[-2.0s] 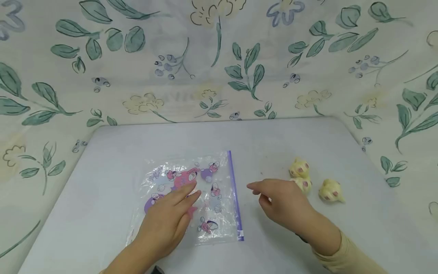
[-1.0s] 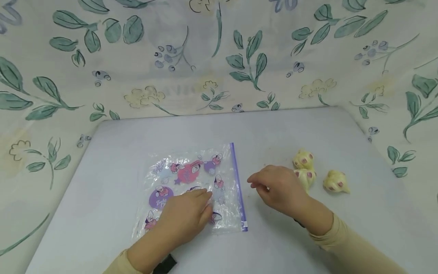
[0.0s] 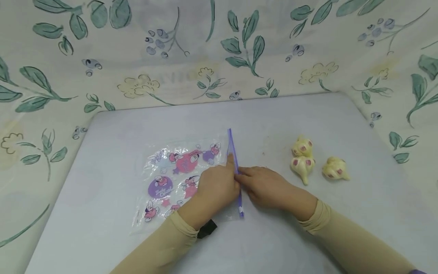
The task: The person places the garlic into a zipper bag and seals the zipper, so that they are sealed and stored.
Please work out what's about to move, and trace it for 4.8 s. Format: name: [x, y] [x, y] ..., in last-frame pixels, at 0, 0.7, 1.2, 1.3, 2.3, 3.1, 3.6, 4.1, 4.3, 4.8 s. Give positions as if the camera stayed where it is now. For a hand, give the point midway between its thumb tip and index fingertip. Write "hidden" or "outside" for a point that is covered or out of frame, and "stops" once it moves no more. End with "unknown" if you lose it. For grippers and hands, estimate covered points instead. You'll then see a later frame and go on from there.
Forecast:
clear printed zipper bag with purple zip: [189, 181] [185, 177] [186, 174] [186, 174] [179, 184] [175, 183] [172, 184] stops
pale yellow garlic bulb: [335, 169] [335, 169] [335, 169] [335, 169] [335, 169] [336, 169] [334, 163] [294, 157] [277, 157] [255, 163]
left hand: [222, 167] [193, 179] [180, 180] [179, 178] [181, 181] [178, 180] stops
right hand: [230, 181] [224, 190] [225, 190] [225, 189] [295, 127] [316, 168] [314, 163] [279, 157] [263, 158] [241, 163]

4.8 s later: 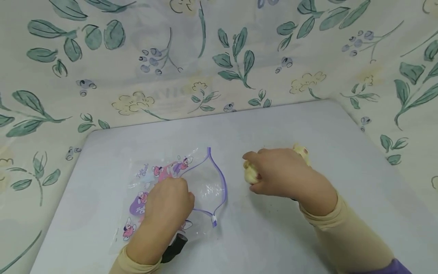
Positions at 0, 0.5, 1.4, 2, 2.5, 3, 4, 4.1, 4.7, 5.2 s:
pale yellow garlic bulb: [252, 173] [239, 179] [216, 193] [202, 193] [202, 191] [199, 187] [195, 186] stops
left hand: [174, 196] [176, 198] [179, 201] [180, 200] [182, 199] [182, 198] stops
right hand: [238, 173] [223, 180] [206, 195] [196, 197] [190, 192] [198, 189] [199, 191] [203, 183] [263, 128] [284, 124]

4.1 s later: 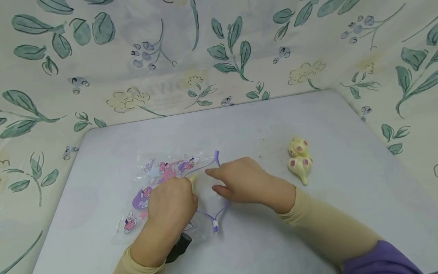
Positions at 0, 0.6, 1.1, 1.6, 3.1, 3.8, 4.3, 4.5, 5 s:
right hand: [200, 179] [260, 122] [282, 117] [282, 122] [278, 134] [276, 135] [276, 138] [276, 139] [276, 141]

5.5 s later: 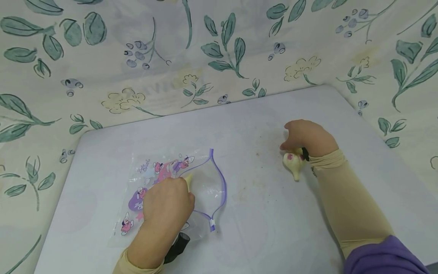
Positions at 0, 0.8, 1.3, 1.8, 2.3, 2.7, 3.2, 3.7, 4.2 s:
pale yellow garlic bulb: [294, 146] [290, 140] [290, 139] [285, 129] [281, 127] [274, 128] [259, 135] [245, 146] [234, 156]
right hand: [271, 138] [273, 141] [275, 142] [271, 131] [267, 127] [260, 129] [243, 135] [229, 146] [219, 156]

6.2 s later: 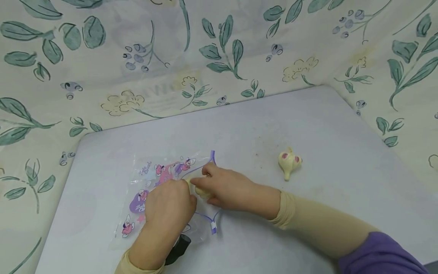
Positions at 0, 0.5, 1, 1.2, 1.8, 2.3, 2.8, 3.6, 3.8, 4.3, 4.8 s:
pale yellow garlic bulb: [202, 190] [200, 189] [196, 182] stops
right hand: [190, 191] [197, 194] [196, 194] [194, 192] [198, 185] [211, 163] [221, 150] [243, 141] [245, 139] [249, 136] [250, 136]

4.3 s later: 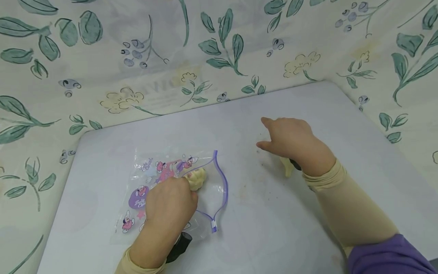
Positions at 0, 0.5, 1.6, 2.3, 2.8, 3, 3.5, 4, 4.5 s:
right hand: [250, 133] [251, 133] [259, 132] [259, 134] [259, 134] [258, 137] [258, 142] [260, 142] [262, 140]

